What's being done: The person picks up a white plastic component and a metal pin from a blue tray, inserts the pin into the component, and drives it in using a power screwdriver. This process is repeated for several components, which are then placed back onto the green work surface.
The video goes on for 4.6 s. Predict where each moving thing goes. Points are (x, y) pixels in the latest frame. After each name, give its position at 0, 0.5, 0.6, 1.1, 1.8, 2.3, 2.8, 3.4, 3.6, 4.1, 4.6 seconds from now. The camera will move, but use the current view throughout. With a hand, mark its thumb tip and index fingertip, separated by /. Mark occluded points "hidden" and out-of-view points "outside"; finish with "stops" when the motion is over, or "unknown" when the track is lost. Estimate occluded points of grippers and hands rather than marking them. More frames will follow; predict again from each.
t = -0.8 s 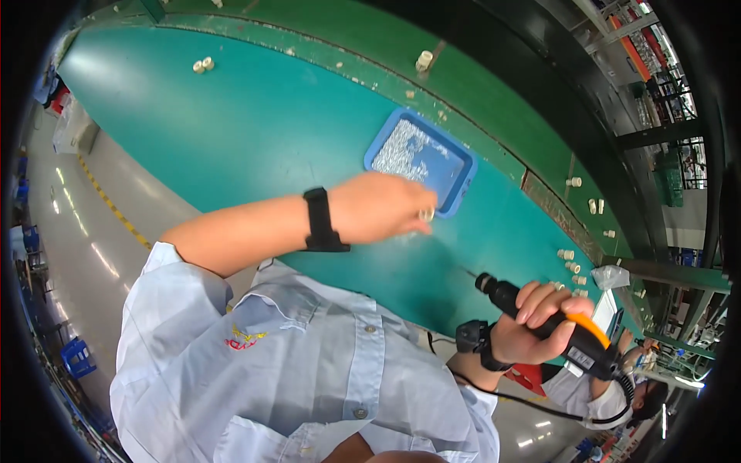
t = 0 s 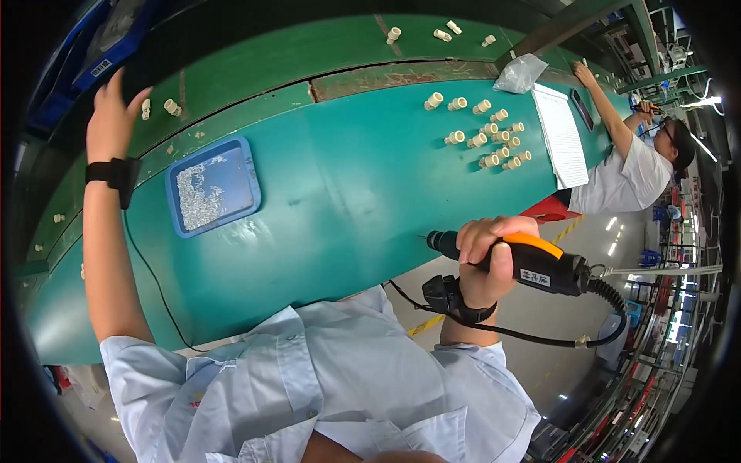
black and orange power screwdriver: (515, 259) (538, 288) (543, 290) (541, 281) (366, 185) (296, 128) (282, 154) (276, 302) (277, 296) (253, 292) (237, 267)
white plastic component: (433, 102) (435, 95) hidden hidden hidden hidden (236, 272) (236, 272) (236, 272) (236, 272) (257, 254)
white plastic component: (457, 104) (457, 104) (457, 104) (452, 98) (258, 262) (269, 263) stops
small metal pin: hidden hidden hidden hidden hidden hidden hidden (281, 251) (278, 249) (212, 293) hidden
left hand: (149, 89)/(128, 68) (438, 108)/(436, 90) (441, 112)/(438, 95) (446, 109)/(442, 97) (282, 248)/(276, 241) (267, 266)/(265, 249) (277, 272)/(262, 242) (281, 258)/(273, 252) (278, 255)/(271, 252) (278, 261)/(266, 244) (282, 252)/(273, 234)
right hand: (508, 248)/(502, 227) (533, 282)/(533, 264) (536, 281)/(536, 265) (534, 276)/(533, 259) (351, 152)/(338, 116) (263, 98)/(265, 87) (267, 107)/(246, 104) (319, 351)/(228, 297) (324, 345)/(228, 292) (277, 324)/(189, 272) (230, 245)/(200, 228)

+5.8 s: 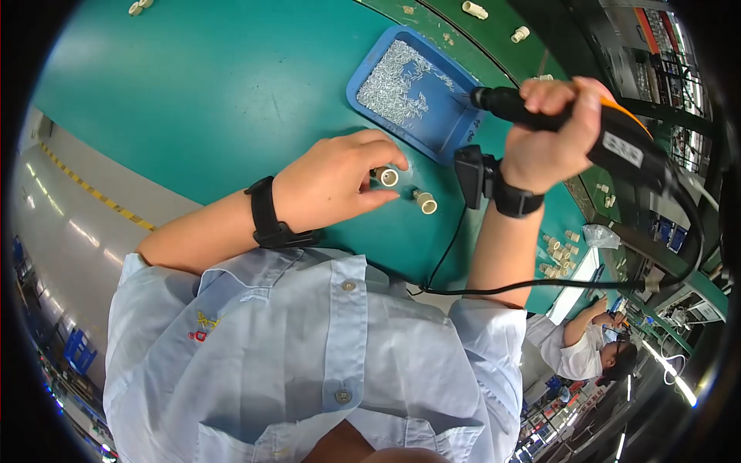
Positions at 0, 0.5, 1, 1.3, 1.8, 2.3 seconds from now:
black and orange power screwdriver: (577, 125) (588, 187) (591, 214) (572, 272) (540, 285) (522, 252)
small metal pin: hidden (455, 119) (454, 114) (434, 168) (415, 178) hidden
left hand: (388, 193)/(401, 165) (438, 125)/(448, 112) (439, 114)/(445, 109) (419, 171)/(421, 160) (402, 181)/(402, 175) (381, 186)/(396, 167)
right hand: (590, 95)/(576, 78) (646, 195)/(631, 158) (649, 227)/(638, 187) (639, 329)/(645, 284) (611, 352)/(615, 304) (580, 276)/(569, 221)

